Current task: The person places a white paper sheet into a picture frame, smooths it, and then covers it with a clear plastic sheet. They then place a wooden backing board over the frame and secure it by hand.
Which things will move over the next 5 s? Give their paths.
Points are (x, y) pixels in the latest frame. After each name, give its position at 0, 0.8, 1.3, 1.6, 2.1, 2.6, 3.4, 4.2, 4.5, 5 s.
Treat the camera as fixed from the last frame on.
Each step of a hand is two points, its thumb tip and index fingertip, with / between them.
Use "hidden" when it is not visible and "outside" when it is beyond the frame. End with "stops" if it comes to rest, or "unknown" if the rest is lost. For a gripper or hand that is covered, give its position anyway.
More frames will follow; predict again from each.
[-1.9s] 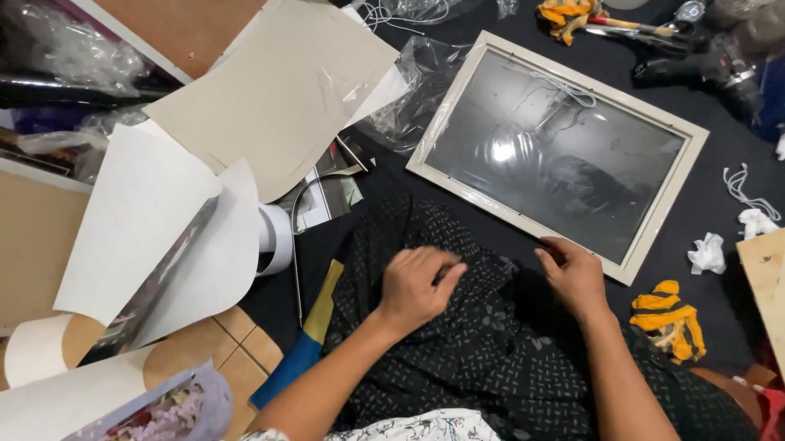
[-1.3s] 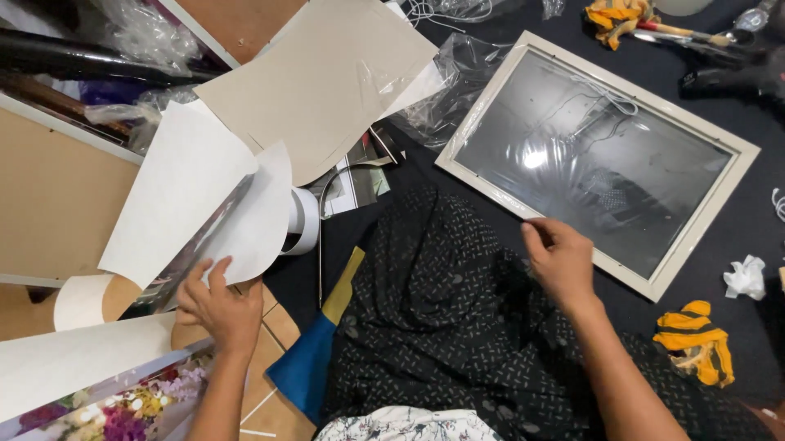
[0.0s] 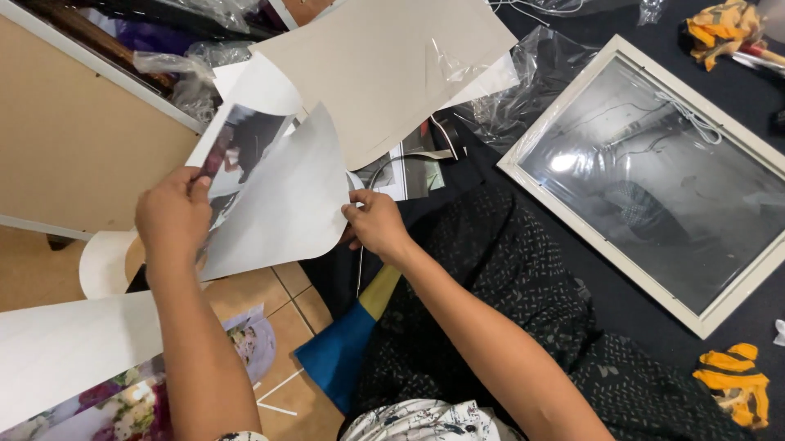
white-backed photo sheet: (285, 202) (359, 166) (490, 168) (637, 194) outside outside outside outside outside outside
curled photo print: (239, 147) (226, 156) (250, 171) (245, 164) stops
left hand: (199, 182)/(200, 176) (175, 161)/(178, 156) (213, 204)/(217, 200) (337, 190)/(323, 162) (649, 150)/(646, 118) (597, 127)/(585, 111) (582, 161)/(570, 123) (522, 138)/(524, 109) (544, 197)/(525, 153) (554, 195)/(522, 181)
right hand: (345, 205)/(340, 202) (459, 171)/(451, 173) (642, 208)/(626, 193) outside outside outside outside outside outside outside

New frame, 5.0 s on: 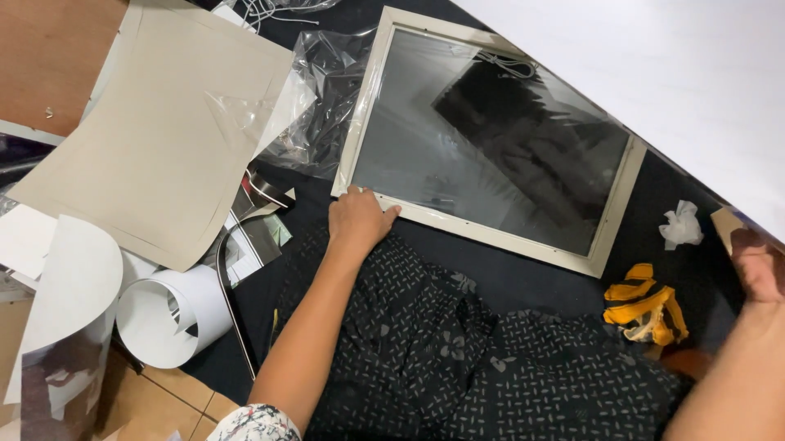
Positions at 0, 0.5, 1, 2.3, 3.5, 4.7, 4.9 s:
white-backed photo sheet: (675, 74) (675, 81) (644, 85) (711, 40) outside (514, 140) (510, 138)
left hand: (399, 207)/(367, 203) (413, 222)/(408, 189) (401, 189)/(373, 157) (435, 100)/(394, 61) (591, 305)/(668, 296) (416, 190)/(366, 173) (434, 205)/(381, 179)
right hand: outside/(783, 198) outside/(776, 180) outside/(779, 158) (775, 221)/outside outside (628, 211)/(635, 200) (628, 206)/(637, 195)

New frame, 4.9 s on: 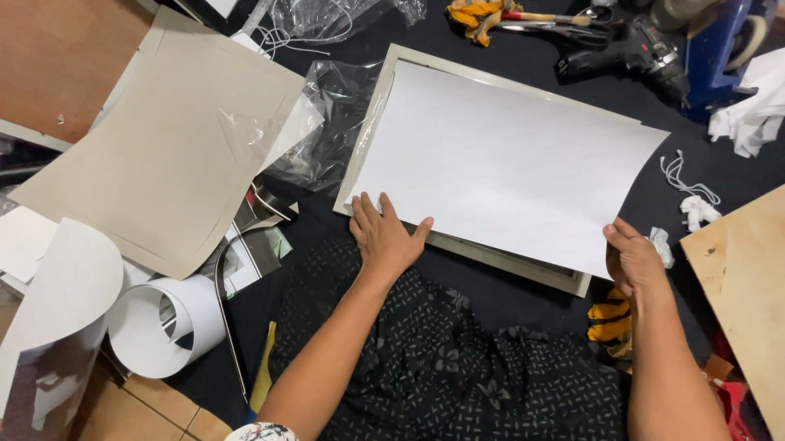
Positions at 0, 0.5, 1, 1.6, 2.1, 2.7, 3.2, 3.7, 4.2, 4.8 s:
white-backed photo sheet: (500, 162) (493, 159) (488, 161) (484, 156) (480, 149) (478, 147) (485, 160) (486, 162) (491, 164) (503, 152)
left hand: (430, 220)/(380, 194) (427, 222)/(375, 192) (422, 221)/(372, 195) (422, 227)/(374, 202) (425, 226)/(375, 198) (430, 228)/(378, 200) (431, 226)/(378, 199) (433, 226)/(379, 198) (434, 224)/(386, 195) (467, 200)/(458, 169)
right hand: (606, 228)/(613, 220) (594, 233)/(605, 219) (592, 232)/(604, 216) (460, 124)/(465, 99) (407, 90)/(406, 69) (447, 185)/(448, 150) (519, 275)/(515, 256) (531, 266)/(532, 248) (686, 257)/(682, 243) (756, 82)/(744, 87)

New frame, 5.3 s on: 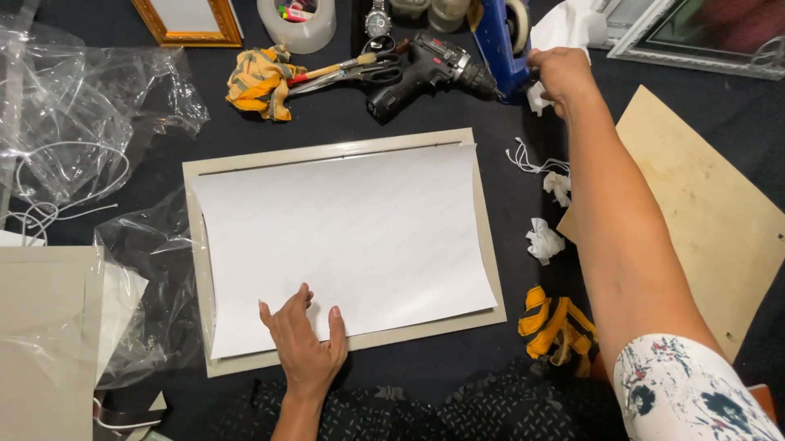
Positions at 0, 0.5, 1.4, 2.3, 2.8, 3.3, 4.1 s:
white-backed photo sheet: (343, 245) (344, 243) (293, 256) (296, 255) (296, 247) (290, 248) (289, 256)
piece of clear tape: (527, 58) (538, 68) (262, 285) hidden hidden hidden (221, 255)
left hand: (333, 309)/(305, 289) (331, 307)/(302, 286) (189, 332)/(177, 328) (329, 349)/(254, 333) (325, 342)/(252, 327) (324, 341)/(253, 326) (238, 304)/(241, 304)
right hand: (527, 57)/(531, 64) (533, 74)/(537, 84) (252, 287)/(243, 281) (208, 241)/(189, 190) (204, 250)/(191, 188) (198, 246)/(179, 210) (227, 253)/(220, 250)

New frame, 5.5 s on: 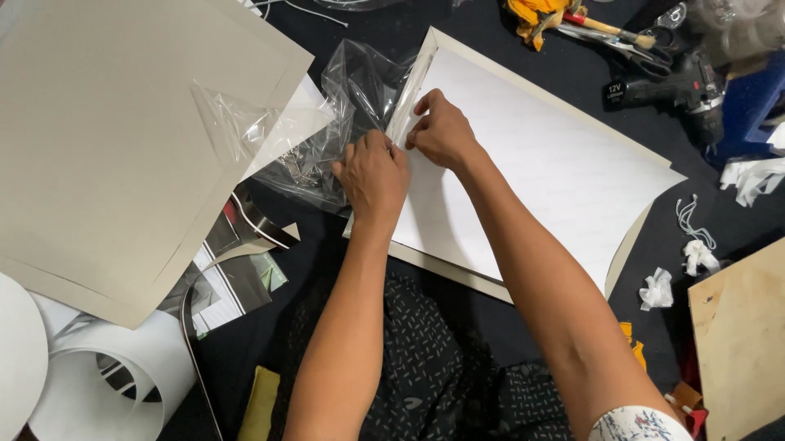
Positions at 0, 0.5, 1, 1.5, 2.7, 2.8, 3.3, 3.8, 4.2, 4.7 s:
white-backed photo sheet: (521, 172) (522, 169) (515, 169) (517, 173) (514, 173) (516, 177) (518, 177) (523, 176) (524, 179) (531, 194)
left hand: (390, 150)/(388, 151) (410, 172)/(397, 161) (431, 211)/(413, 187) (426, 215)/(412, 189) (442, 215)/(417, 195) (452, 222)/(423, 184) (468, 244)/(435, 187) (475, 226)/(444, 167) (478, 224)/(444, 168) (501, 199)/(480, 149)
right hand: (413, 141)/(417, 117) (408, 135)/(417, 116) (406, 134)/(416, 112) (405, 135)/(409, 127) (436, 131)/(451, 146) (475, 148)/(489, 151) (536, 237)/(562, 209) (425, 105)/(440, 72) (430, 111)/(447, 73) (776, 184)/(772, 183)

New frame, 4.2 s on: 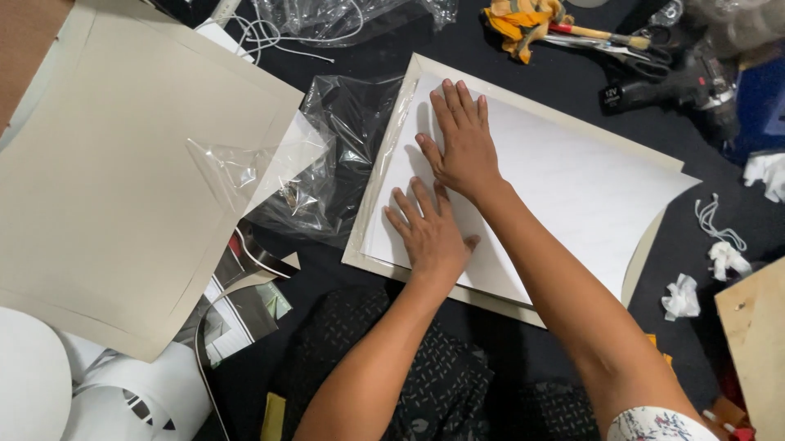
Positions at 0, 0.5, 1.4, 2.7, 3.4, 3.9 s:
white-backed photo sheet: (518, 194) (525, 209) (541, 212) (521, 197) (512, 198) (511, 201)
piece of clear tape: hidden hidden outside (422, 79) (413, 88) hidden
left hand: (475, 242)/(436, 188) (494, 217)/(467, 168) (497, 203)/(481, 162) (404, 118)/(392, 111) (399, 111)/(394, 115) (412, 125)/(393, 115)
right hand: (416, 134)/(432, 95) outside outside (435, 100)/(426, 58) (427, 95)/(421, 77) (418, 99)/(422, 74)

